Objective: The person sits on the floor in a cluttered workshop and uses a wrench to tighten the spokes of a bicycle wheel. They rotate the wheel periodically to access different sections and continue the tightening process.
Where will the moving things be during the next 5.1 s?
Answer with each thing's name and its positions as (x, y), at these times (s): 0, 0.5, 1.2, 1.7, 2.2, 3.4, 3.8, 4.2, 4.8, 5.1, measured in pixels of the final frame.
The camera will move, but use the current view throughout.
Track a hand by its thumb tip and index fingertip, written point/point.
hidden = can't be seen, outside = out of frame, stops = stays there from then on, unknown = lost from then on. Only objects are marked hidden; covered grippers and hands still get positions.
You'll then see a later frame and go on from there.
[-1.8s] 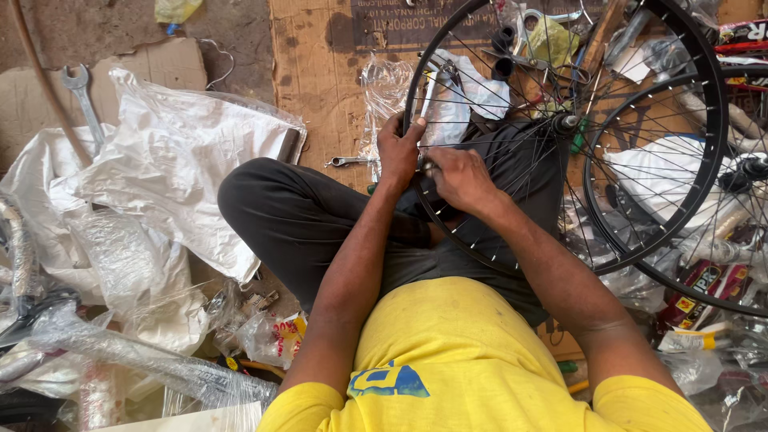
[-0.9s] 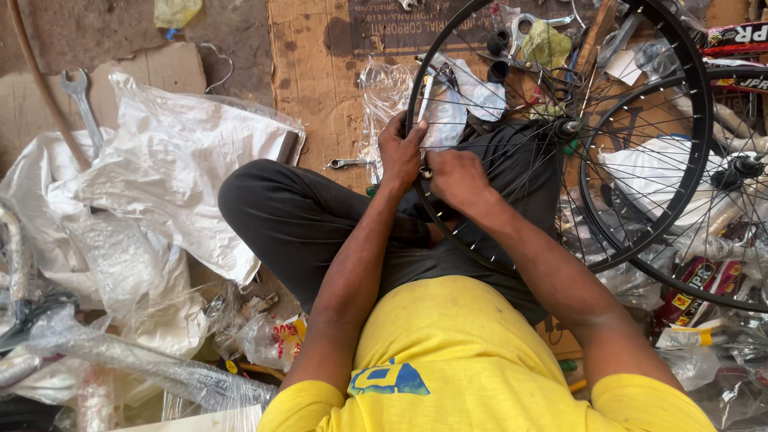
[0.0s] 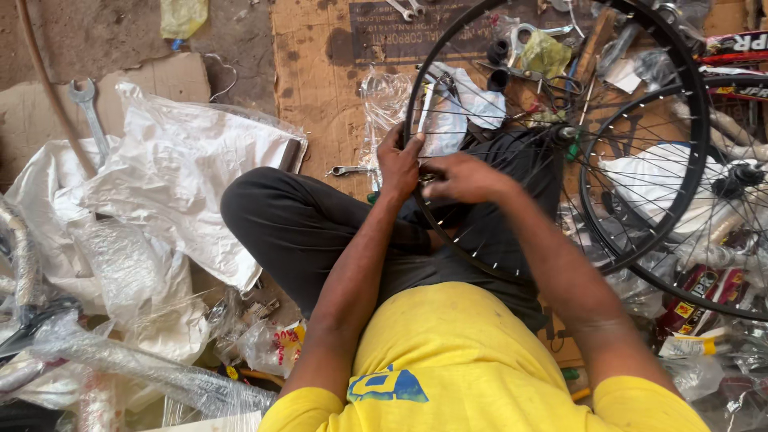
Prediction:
small round metal spoke wrench: (427, 181) (431, 191) (425, 176) (424, 170) (425, 176) (422, 166) (428, 164) (425, 166) (424, 169) (443, 142)
right hand: (427, 194)/(424, 168) (433, 193)/(428, 181) (428, 180)/(425, 165) (435, 176)/(433, 171) (432, 181)/(430, 177) (432, 174)/(435, 166) (436, 167)/(433, 154) (429, 185)/(430, 171) (428, 186)/(432, 173) (451, 151)/(447, 146)

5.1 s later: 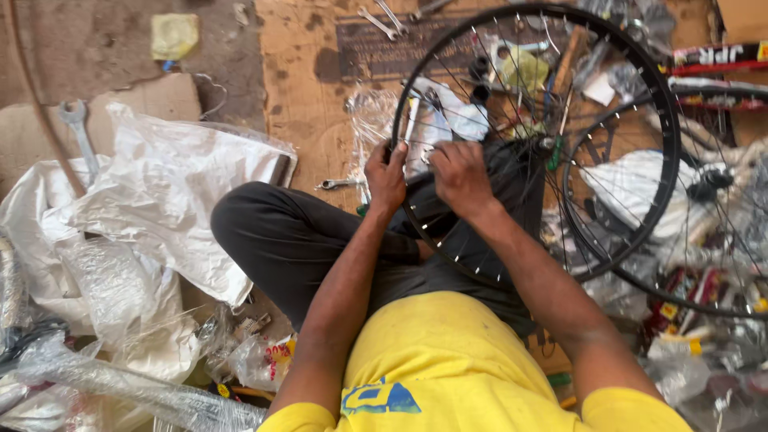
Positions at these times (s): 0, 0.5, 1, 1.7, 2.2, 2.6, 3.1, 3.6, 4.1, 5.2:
small round metal spoke wrench: (427, 156) (408, 182) (410, 187) (409, 177) (413, 187) (412, 183) (412, 187) (411, 182) (411, 176) (413, 187)
right hand: (436, 164)/(432, 160) (412, 199)/(412, 189) (414, 201)/(410, 172) (418, 190)/(415, 182) (420, 194)/(417, 183) (414, 191)/(413, 171) (414, 198)/(415, 191) (415, 196)/(419, 176) (421, 178)/(414, 169) (412, 201)/(413, 177)

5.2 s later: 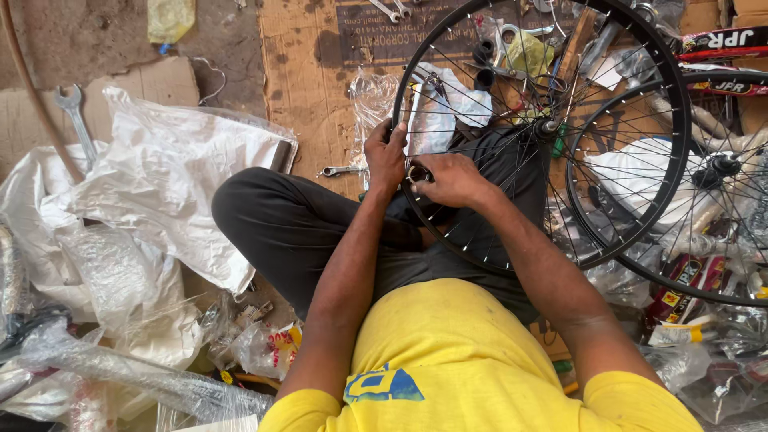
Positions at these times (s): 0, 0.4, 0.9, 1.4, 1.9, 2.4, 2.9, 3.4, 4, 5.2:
right hand: (416, 189)/(417, 164) (419, 191)/(418, 177) (414, 189)/(414, 162) (422, 188)/(415, 179) (414, 192)/(409, 178) (408, 169)/(418, 173) (424, 172)/(420, 165) (424, 169)/(419, 158) (418, 179)/(416, 169) (419, 194)/(419, 186)

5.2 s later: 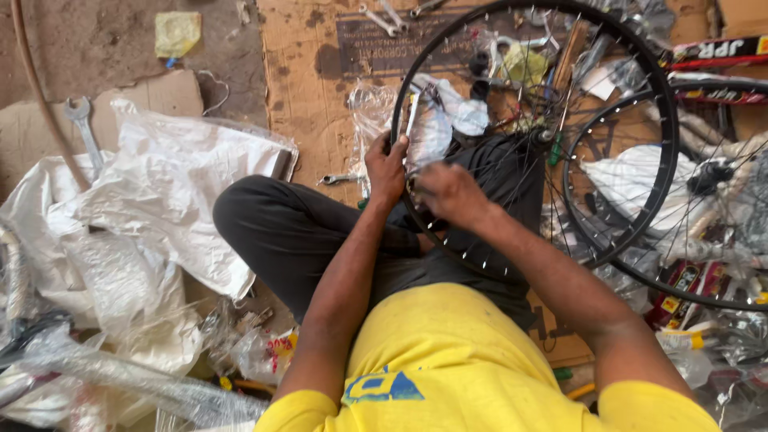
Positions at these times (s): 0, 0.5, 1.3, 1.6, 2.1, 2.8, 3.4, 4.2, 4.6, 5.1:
black spoked bicycle wheel: (539, 136) (540, 137) (541, 133) (544, 129) (542, 136) (537, 134) (534, 124) (520, 130) (527, 129) (530, 128)
small round metal spoke wrench: (414, 187) (418, 174) (420, 179) (414, 176) (417, 184) (408, 176) (413, 172) (399, 164) (406, 170) (408, 161)
left hand: (404, 137)/(402, 132) (404, 139)/(404, 137) (406, 131)/(403, 127) (406, 132)/(401, 123) (408, 136)/(401, 127) (403, 135)/(401, 126) (399, 132)/(396, 123) (389, 132)/(386, 132) (394, 134)/(392, 133) (398, 130)/(393, 133)
right hand: (419, 196)/(419, 188) (416, 194)/(408, 169) (424, 183)/(419, 171) (418, 192)/(414, 181) (423, 203)/(423, 181) (413, 195)/(417, 179) (418, 183)/(419, 171) (398, 174)/(397, 156) (403, 175)/(401, 159) (411, 168)/(409, 158)

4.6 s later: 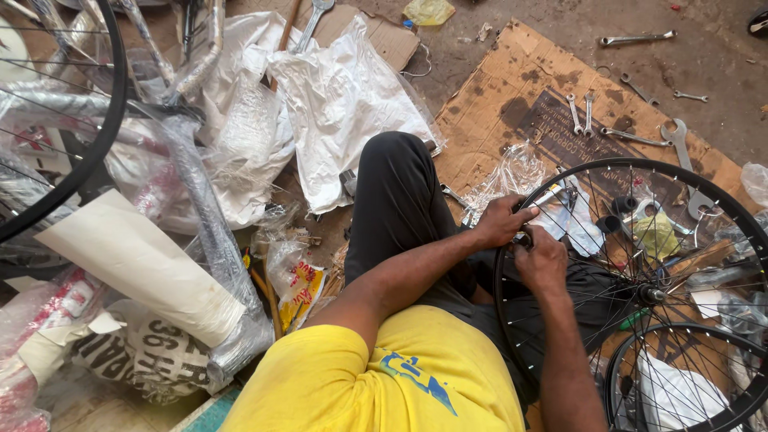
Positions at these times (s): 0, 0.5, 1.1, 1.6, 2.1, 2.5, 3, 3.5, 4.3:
small round metal spoke wrench: (522, 240) (528, 236) (522, 246) (515, 253) (524, 243) (521, 246) (520, 245) (520, 246) (536, 251)
right hand: (517, 241)/(525, 230) (526, 243)/(531, 234) (522, 241)/(528, 233) (514, 262)/(525, 253) (526, 245)/(529, 237) (517, 251)/(527, 235) (521, 248)/(525, 247) (515, 252)/(524, 242) (535, 260)/(538, 250)

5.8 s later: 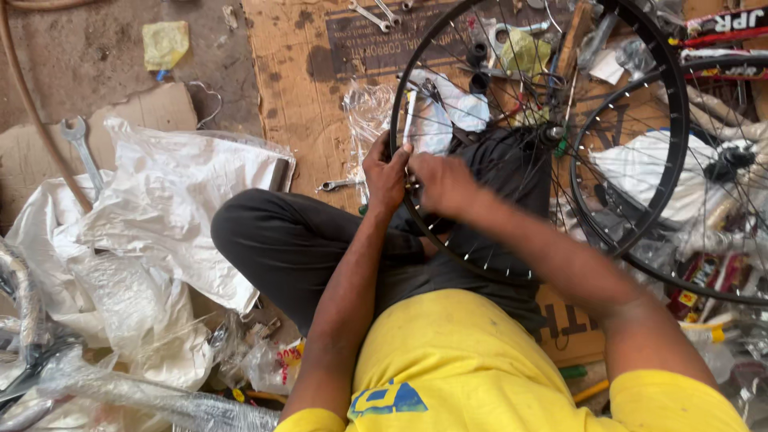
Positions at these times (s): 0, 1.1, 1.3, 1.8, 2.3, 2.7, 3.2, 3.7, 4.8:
small round metal spoke wrench: (412, 179) (409, 176) (407, 176) (415, 161) (406, 168) (409, 174) (405, 167) (409, 165) (410, 172)
left hand: (408, 145)/(401, 131) (403, 137)/(399, 123) (399, 137)/(395, 125) (393, 134)/(396, 132) (394, 135)/(397, 132) (398, 137)/(397, 132) stops
right hand: (419, 187)/(415, 174) (415, 184)/(413, 172) (413, 199)/(412, 181) (424, 163)/(414, 155) (412, 179)/(409, 170) (416, 180)/(413, 166) (416, 171)/(416, 166) (414, 174)/(412, 155) (411, 181)/(411, 162)

